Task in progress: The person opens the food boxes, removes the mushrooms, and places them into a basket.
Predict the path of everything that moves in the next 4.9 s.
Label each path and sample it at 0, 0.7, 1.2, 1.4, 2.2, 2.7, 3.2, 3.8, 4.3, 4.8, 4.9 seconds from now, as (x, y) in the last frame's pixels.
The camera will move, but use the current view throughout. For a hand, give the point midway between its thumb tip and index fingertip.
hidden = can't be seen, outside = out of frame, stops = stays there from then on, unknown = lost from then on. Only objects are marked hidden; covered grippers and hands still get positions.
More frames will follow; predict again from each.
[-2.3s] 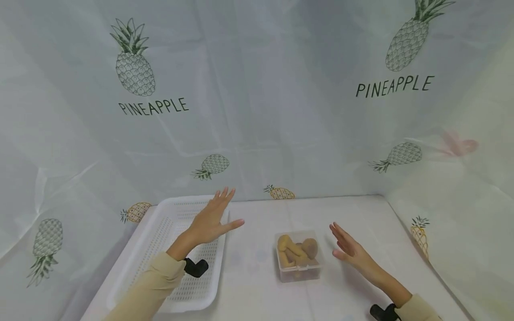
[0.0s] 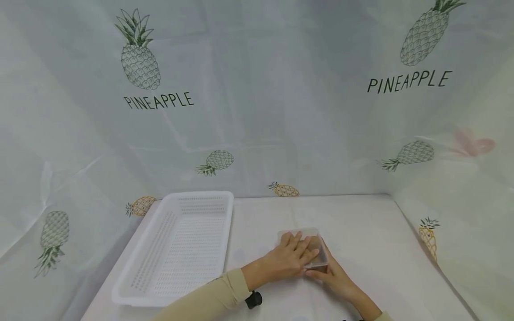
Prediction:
left hand: (316, 264) (316, 265) (316, 254) (315, 244) (295, 202) (281, 200) (279, 204) (278, 213) (275, 197) (278, 195) (280, 200)

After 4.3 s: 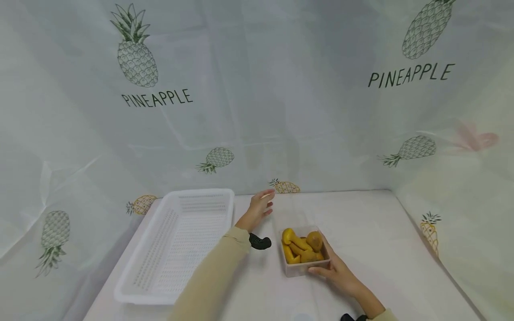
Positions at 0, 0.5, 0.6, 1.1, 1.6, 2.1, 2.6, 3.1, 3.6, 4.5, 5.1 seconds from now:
slender yellow mushroom: (296, 240) (296, 240) (296, 240) (296, 240) (296, 239) (295, 240) (295, 237) (281, 223) (256, 208) (218, 200) (213, 215)
left hand: (275, 194) (278, 192) (281, 197) (296, 236) (298, 245) (300, 246) (299, 242) (283, 228) (256, 212) (216, 203) (211, 219)

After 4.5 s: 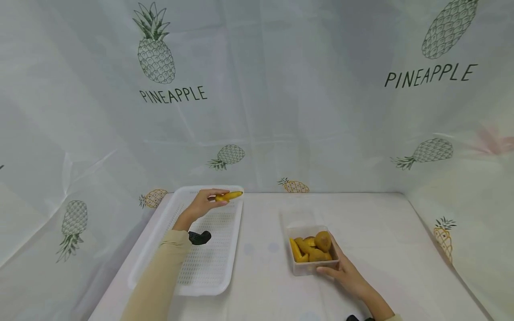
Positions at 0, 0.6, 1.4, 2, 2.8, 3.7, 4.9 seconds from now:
slender yellow mushroom: (229, 196) (223, 211) (224, 220) stops
left hand: (226, 200) (221, 215) (220, 218) (240, 206) (299, 230) (324, 260) (324, 263)

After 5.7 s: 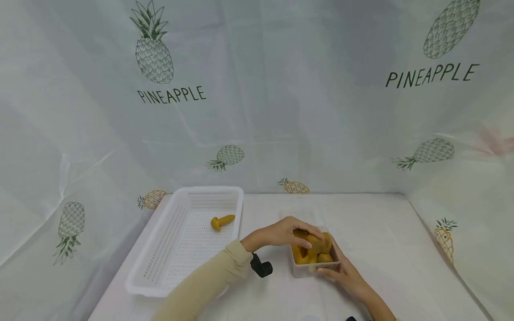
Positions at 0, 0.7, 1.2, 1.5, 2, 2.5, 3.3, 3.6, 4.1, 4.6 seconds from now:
yellow mushroom with brownish cap: (311, 242) (273, 212) (243, 202) (228, 199) (212, 205) (205, 213) (203, 213) stops
left hand: (320, 246) (281, 215) (249, 203) (232, 198) (214, 205) (207, 212) (204, 211) (207, 205) (239, 193) (286, 206)

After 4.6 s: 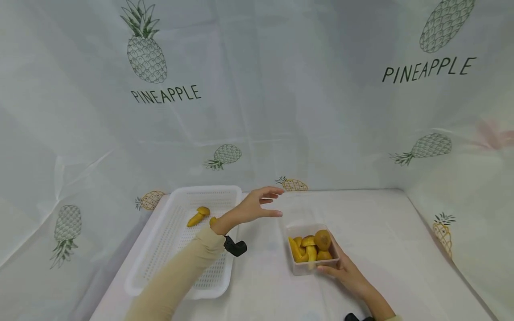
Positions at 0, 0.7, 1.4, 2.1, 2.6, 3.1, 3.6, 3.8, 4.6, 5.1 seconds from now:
stubby mushroom with large brown cap: (322, 239) (322, 239) (323, 240) (322, 240) (322, 239) (320, 232) (311, 223) (300, 217) (244, 191) (216, 197)
left hand: (284, 204) (321, 234) (329, 245) (330, 244) (329, 242) (326, 235) (315, 225) (304, 219) (244, 192) (215, 197)

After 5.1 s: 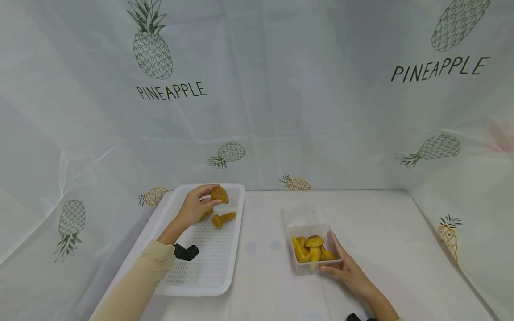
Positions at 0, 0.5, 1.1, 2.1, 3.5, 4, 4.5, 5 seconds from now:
stubby mushroom with large brown cap: (219, 195) (206, 206) (201, 215) stops
left hand: (219, 195) (206, 206) (204, 215) (207, 211) (263, 205) (297, 220) (316, 233) (323, 243)

